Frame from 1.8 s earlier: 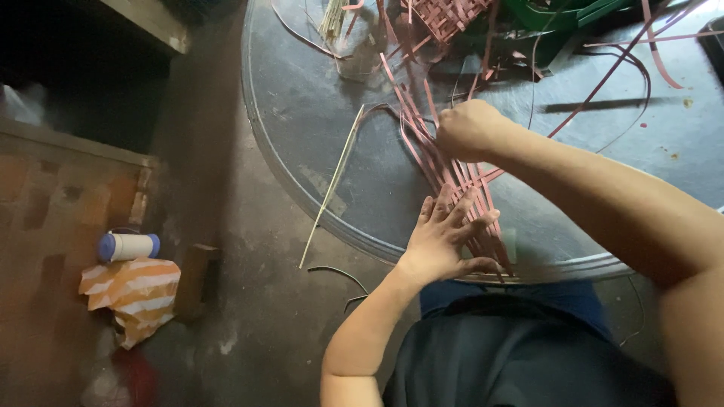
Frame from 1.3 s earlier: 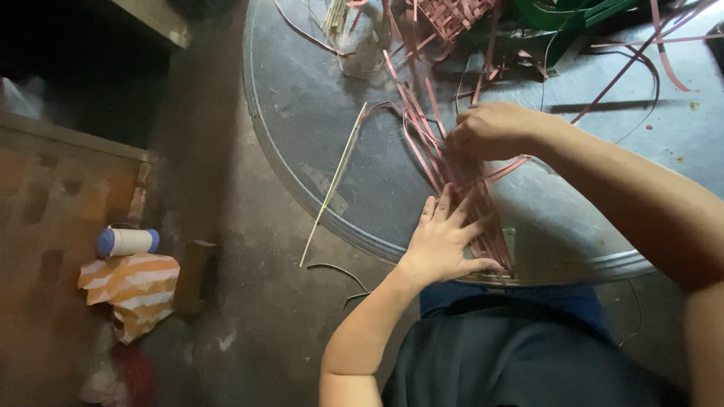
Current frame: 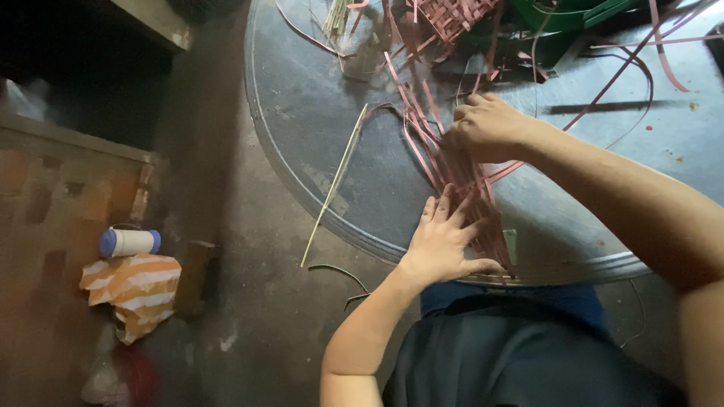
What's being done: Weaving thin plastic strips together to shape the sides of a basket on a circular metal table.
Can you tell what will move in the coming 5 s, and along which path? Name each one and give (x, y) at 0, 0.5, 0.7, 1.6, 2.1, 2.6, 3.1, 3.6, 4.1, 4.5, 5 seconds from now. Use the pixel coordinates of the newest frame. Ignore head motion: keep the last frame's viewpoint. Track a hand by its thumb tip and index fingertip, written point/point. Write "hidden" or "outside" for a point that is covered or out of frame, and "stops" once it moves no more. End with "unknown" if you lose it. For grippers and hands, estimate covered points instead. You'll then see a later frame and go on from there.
right hand: (460, 148)/(462, 141) (468, 147)/(463, 141) (468, 149)/(470, 145) (465, 144)/(475, 147) (457, 146)/(462, 147) (464, 141)/(465, 141) (468, 143)/(467, 147) (478, 139)/(469, 142) (480, 146)/(467, 151) (466, 148)/(465, 145) (464, 150)/(456, 144)

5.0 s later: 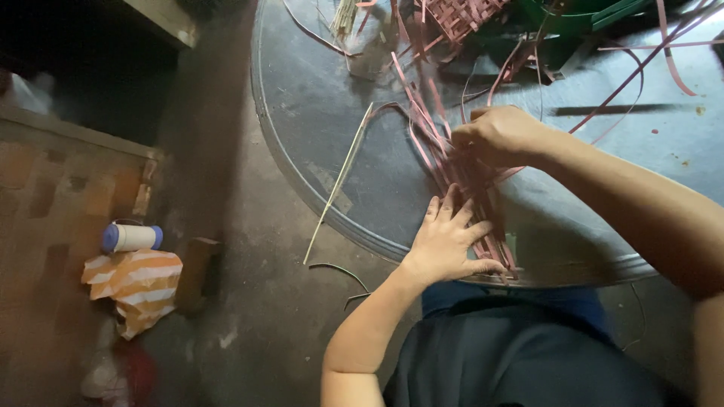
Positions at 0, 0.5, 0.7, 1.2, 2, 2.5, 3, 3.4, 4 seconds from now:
left hand: (503, 272)/(489, 227) (504, 273)/(503, 215) (502, 272)/(503, 215) (503, 272)/(503, 215) (504, 271)/(504, 215) (504, 274)/(505, 217) (503, 272)/(502, 218) (503, 274)/(504, 217) (503, 273)/(491, 222)
right hand: (469, 150)/(461, 144) (483, 130)/(485, 127) (492, 142)/(493, 135) (504, 155)/(499, 151) (457, 151)/(470, 152) (456, 145)/(466, 149) (455, 145)/(461, 144) (458, 154)/(465, 153) (469, 151)/(460, 150)

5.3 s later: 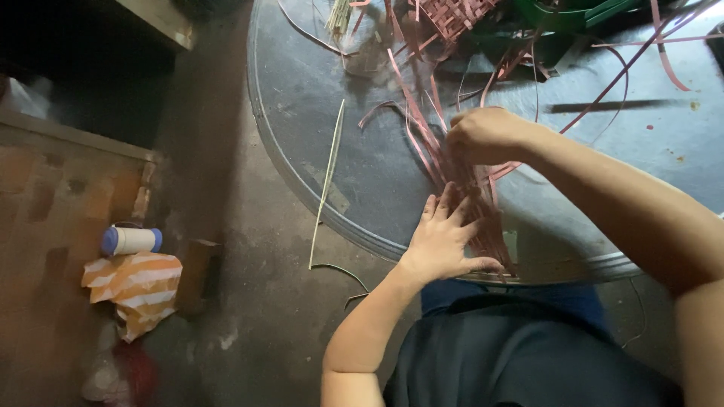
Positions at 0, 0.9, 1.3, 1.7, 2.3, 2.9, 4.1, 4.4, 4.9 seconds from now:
left hand: (501, 270)/(487, 220) (498, 268)/(499, 213) (497, 268)/(499, 211) (497, 267)/(499, 212) (497, 268)/(499, 212) (497, 269)/(500, 210) (504, 273)/(485, 221) stops
right hand: (460, 154)/(455, 158) (502, 162)/(503, 159) (510, 156)/(506, 162) (489, 151)/(494, 144) (521, 147)/(516, 153) (505, 143)/(491, 150) (463, 185)/(457, 176) (470, 183)/(459, 179) (478, 185)/(461, 185)

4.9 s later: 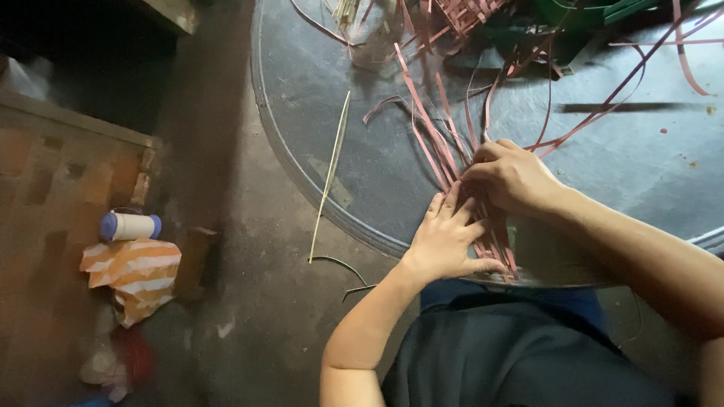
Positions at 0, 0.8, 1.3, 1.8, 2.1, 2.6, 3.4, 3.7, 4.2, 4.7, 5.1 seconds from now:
long pink plastic strip: (597, 112) (600, 112) (602, 110) (602, 107) (602, 109) (603, 110) (599, 113) (603, 113) (614, 110) (621, 107) (616, 114)
left hand: (506, 271)/(491, 222) (505, 275)/(499, 216) (505, 273)/(500, 217) (506, 273)/(498, 218) (505, 259)/(500, 216) (493, 241)/(492, 201) (449, 206)/(448, 195) (461, 206)/(452, 190) (475, 212)/(460, 187) (511, 235)/(483, 190) (512, 240)/(484, 193)
right hand: (483, 184)/(466, 184) (483, 204)/(477, 173) (487, 184)/(480, 173) (484, 186)/(479, 177) (490, 194)/(478, 175) (490, 207)/(479, 174) (487, 211)/(479, 174) (488, 212)/(479, 175) (512, 176)/(503, 165) (520, 167)/(510, 171) (517, 170)/(502, 179)

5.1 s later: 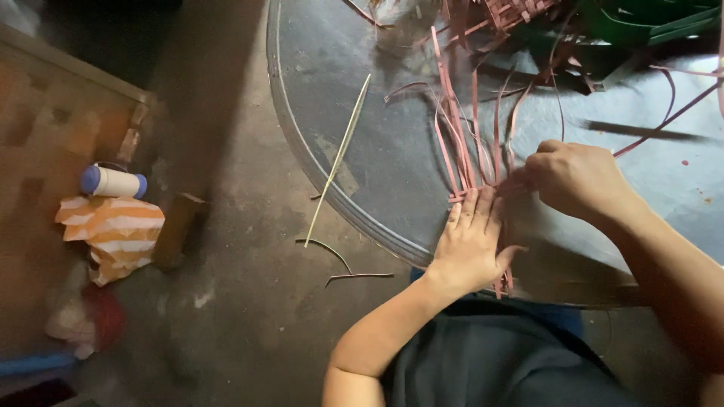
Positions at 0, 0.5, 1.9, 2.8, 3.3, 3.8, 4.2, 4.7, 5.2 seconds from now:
long pink plastic strip: (649, 135) (646, 133) (620, 141) (640, 136) (635, 133) (632, 138) (634, 135) stops
left hand: (521, 248)/(500, 197) (520, 250)/(501, 196) (521, 249)/(502, 196) (514, 246)/(514, 205) (518, 247)/(514, 208) (516, 249)/(513, 207) (517, 248)/(521, 212) stops
right hand: (536, 178)/(519, 186) (527, 179)/(523, 182) (530, 219)/(513, 189) (533, 189)/(527, 187) (546, 184)/(529, 184) (541, 179)/(539, 184) (542, 186)/(542, 187) stops

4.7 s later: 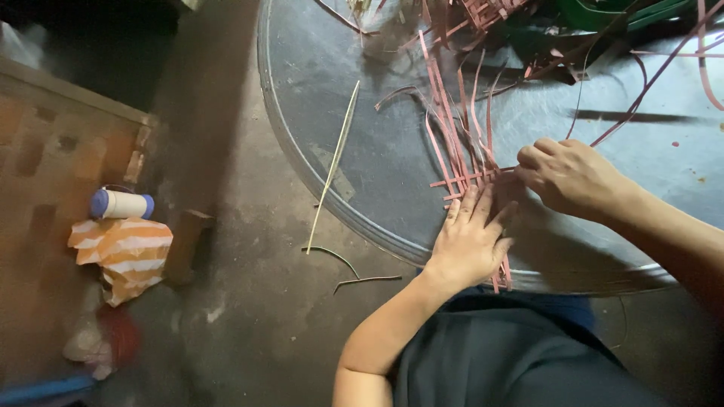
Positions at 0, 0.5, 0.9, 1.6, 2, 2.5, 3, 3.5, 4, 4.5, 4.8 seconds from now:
right hand: (531, 179)/(535, 182) (528, 179)/(534, 182) (524, 181)/(527, 181) (522, 184)/(513, 184) (539, 183)/(526, 175) (544, 171)/(537, 176) (541, 183)/(534, 179) (532, 182)/(537, 179) (520, 189)/(529, 183) (512, 204)/(515, 186) (518, 200)/(522, 191)

